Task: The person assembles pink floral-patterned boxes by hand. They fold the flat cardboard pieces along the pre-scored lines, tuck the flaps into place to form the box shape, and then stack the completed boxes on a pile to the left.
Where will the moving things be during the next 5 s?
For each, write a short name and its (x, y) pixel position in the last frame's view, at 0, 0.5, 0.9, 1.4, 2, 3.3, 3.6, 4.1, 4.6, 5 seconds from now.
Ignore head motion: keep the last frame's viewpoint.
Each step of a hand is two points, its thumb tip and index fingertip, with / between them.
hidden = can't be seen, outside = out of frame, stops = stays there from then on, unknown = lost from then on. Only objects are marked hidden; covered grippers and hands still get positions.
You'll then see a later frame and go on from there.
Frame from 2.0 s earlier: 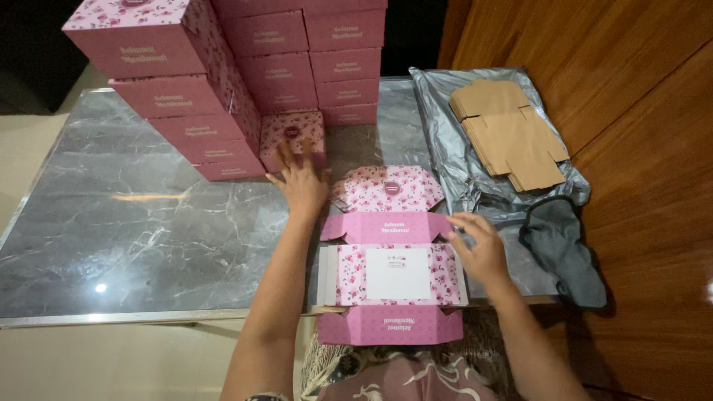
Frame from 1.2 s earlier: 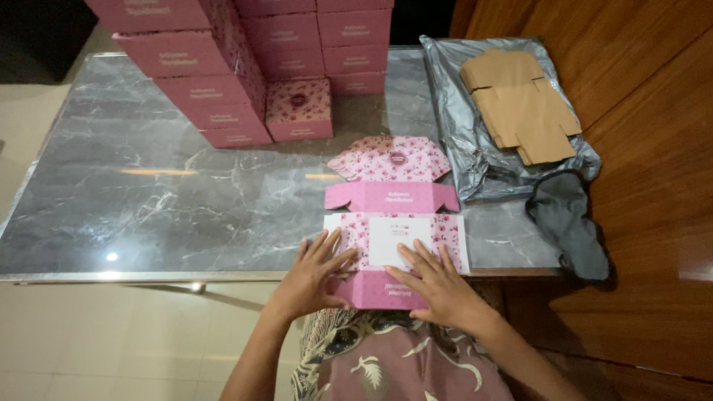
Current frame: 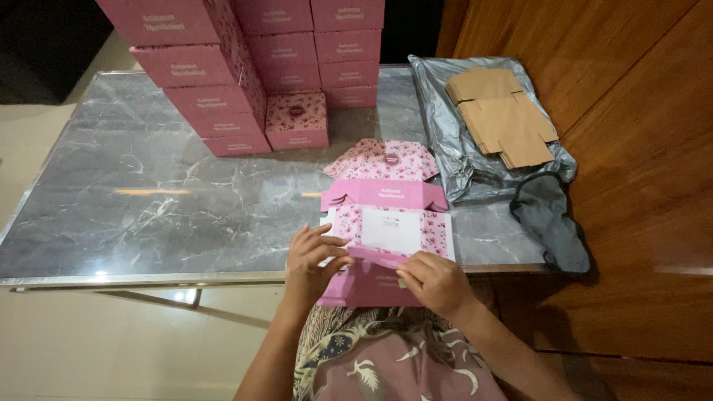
pink floral cardboard box: (389, 217) (387, 207) (388, 208) (391, 209) (478, 154) (394, 203) (392, 197) (391, 199) (393, 197) (391, 204)
left hand: (353, 258)/(345, 252) (352, 242)/(343, 235) (349, 250)/(340, 242) (349, 259)/(328, 222) (387, 240)/(379, 208) (340, 236)/(335, 205) (382, 263)/(385, 255) (400, 298)/(377, 236) (358, 273)/(338, 220) (334, 264)/(328, 207)
right hand: (398, 272)/(402, 268) (393, 258)/(399, 251) (386, 267)/(391, 253) (404, 241)/(404, 249) (525, 217)/(522, 219) (416, 266)/(409, 258) (403, 245)/(398, 225) (382, 271)/(376, 235) (429, 263)/(447, 219) (448, 263)/(444, 255)

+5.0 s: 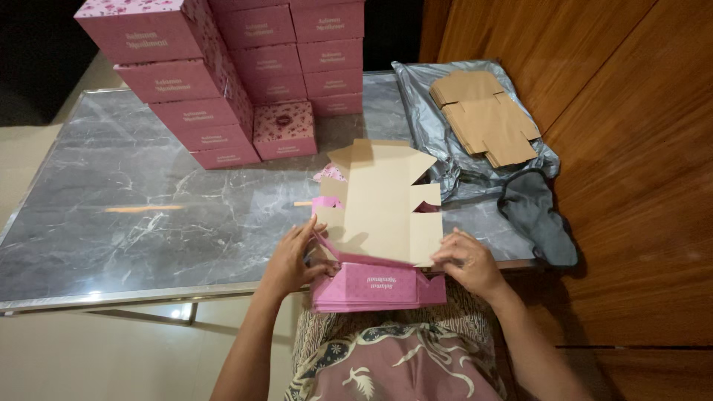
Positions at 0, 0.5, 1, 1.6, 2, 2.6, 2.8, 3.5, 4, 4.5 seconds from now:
pink floral cardboard box: (379, 209) (382, 233) (381, 220) (383, 220) (386, 216) (394, 247) (393, 246) (393, 276) (390, 277) (385, 256)
left hand: (325, 272)/(316, 215) (325, 264)/(339, 251) (339, 245)/(328, 237) (339, 243)/(328, 232) (332, 253)/(330, 250) (346, 287)/(353, 254) (340, 279)/(349, 256) (327, 265)/(333, 255) (343, 235)/(347, 214) (350, 193)/(346, 165)
right hand: (437, 264)/(432, 257) (465, 249)/(460, 248) (428, 205)/(441, 180) (379, 272)/(389, 227) (458, 229)/(472, 202) (396, 201)/(389, 163) (394, 190)/(389, 158) (403, 276)/(380, 245) (407, 228)/(380, 221) (391, 168)/(375, 162)

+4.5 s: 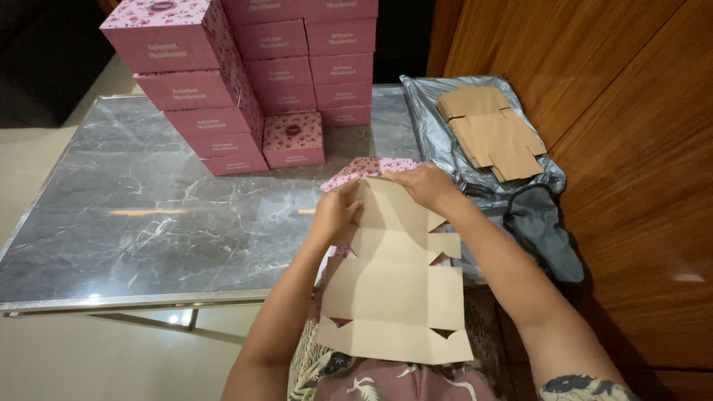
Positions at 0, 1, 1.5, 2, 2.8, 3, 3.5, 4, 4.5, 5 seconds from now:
pink floral cardboard box: (392, 267) (397, 267) (390, 272) (390, 270) (387, 245) (381, 243) (382, 236) (383, 239) (394, 240) (393, 220)
left hand: (359, 204)/(356, 176) (300, 211)/(325, 197) (395, 222)/(378, 190) (394, 241)/(388, 206) (319, 213)/(313, 192) (296, 249)/(291, 231) (405, 290)/(387, 240) (362, 262)/(368, 237) (368, 262)/(351, 209) (385, 234)/(377, 234)
right hand: (400, 180)/(384, 173) (495, 211)/(477, 196) (405, 213)/(406, 188) (380, 222)/(390, 194) (497, 248)/(471, 224) (473, 254)/(453, 225) (382, 277)/(383, 242) (407, 265)/(409, 235) (419, 315)/(416, 303) (432, 285)/(435, 270)

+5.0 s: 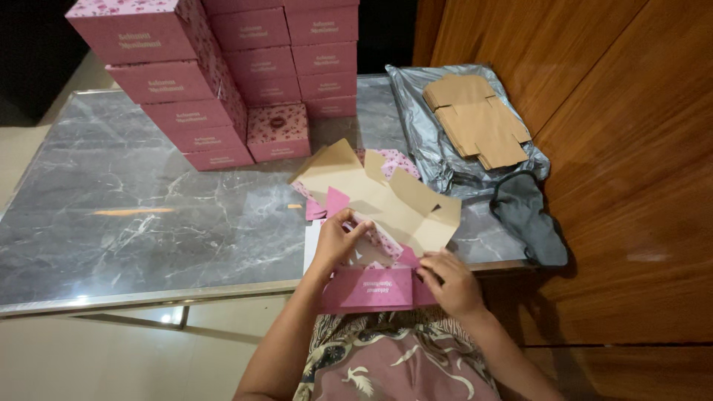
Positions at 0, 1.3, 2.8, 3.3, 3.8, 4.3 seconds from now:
pink floral cardboard box: (379, 209) (378, 203) (358, 234) (363, 226) (363, 219) (376, 188)
left hand: (371, 224)/(363, 224) (385, 221)/(382, 227) (380, 214)/(397, 223) (382, 213)/(396, 221) (402, 214)/(409, 235) (381, 229)/(379, 229)
right hand: (419, 272)/(422, 258) (420, 239)/(427, 236) (428, 236)/(421, 232) (432, 243)/(425, 239) (422, 242)/(417, 222) (433, 229)/(434, 209)

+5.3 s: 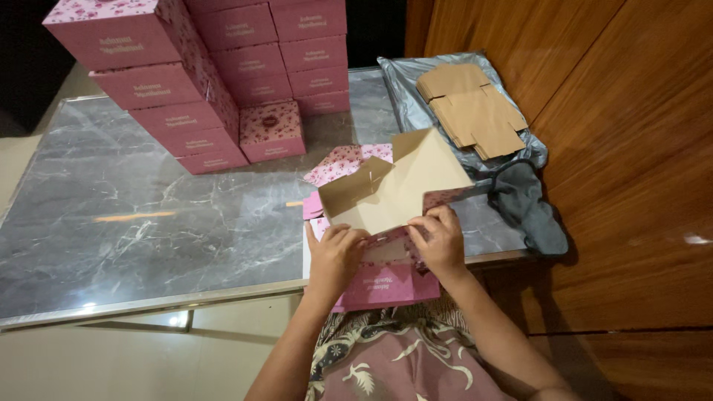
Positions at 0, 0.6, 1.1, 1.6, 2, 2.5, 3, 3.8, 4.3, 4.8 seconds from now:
pink floral cardboard box: (390, 197) (376, 201) (369, 205) (371, 223) (385, 209) (381, 213) (384, 215) (381, 212) (384, 201) (381, 221)
left hand: (365, 242)/(364, 237) (370, 252)/(376, 242) (348, 214)/(349, 197) (326, 197)/(352, 186) (339, 194)/(358, 186) (366, 218)/(382, 242) (376, 224)/(385, 234) (393, 230)/(405, 222) (337, 249)/(327, 245) (351, 239)/(327, 189)
right hand: (411, 229)/(414, 221) (398, 238)/(401, 234) (393, 241)/(390, 232) (376, 259)/(385, 238) (380, 252)/(374, 251) (418, 228)/(398, 209) (416, 218)/(418, 218) (399, 215)/(396, 205) (417, 243)/(414, 197) (413, 233)/(405, 203)

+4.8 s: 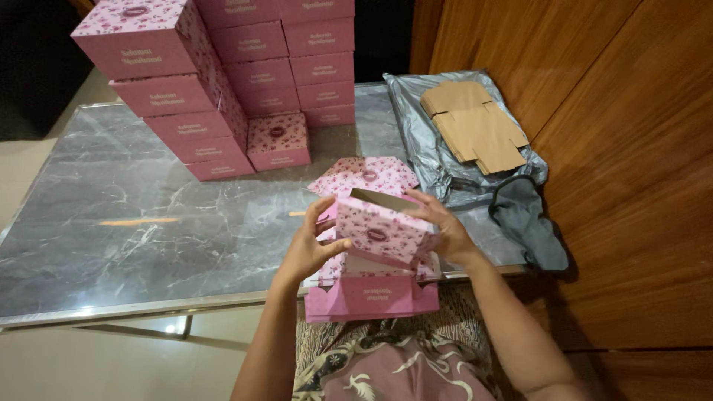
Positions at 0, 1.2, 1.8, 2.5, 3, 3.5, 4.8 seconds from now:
pink floral cardboard box: (382, 228) (375, 228) (367, 227) (361, 230) (364, 231) stops
left hand: (353, 245)/(330, 196) (348, 220)/(335, 192) (335, 214)/(330, 197) (331, 214)/(323, 198) (331, 217)/(326, 202) (338, 221)/(331, 198) (333, 225)/(318, 206)
right hand: (414, 241)/(406, 211) (402, 227)/(423, 202) (396, 225)/(410, 200) (390, 229)/(396, 207) stops

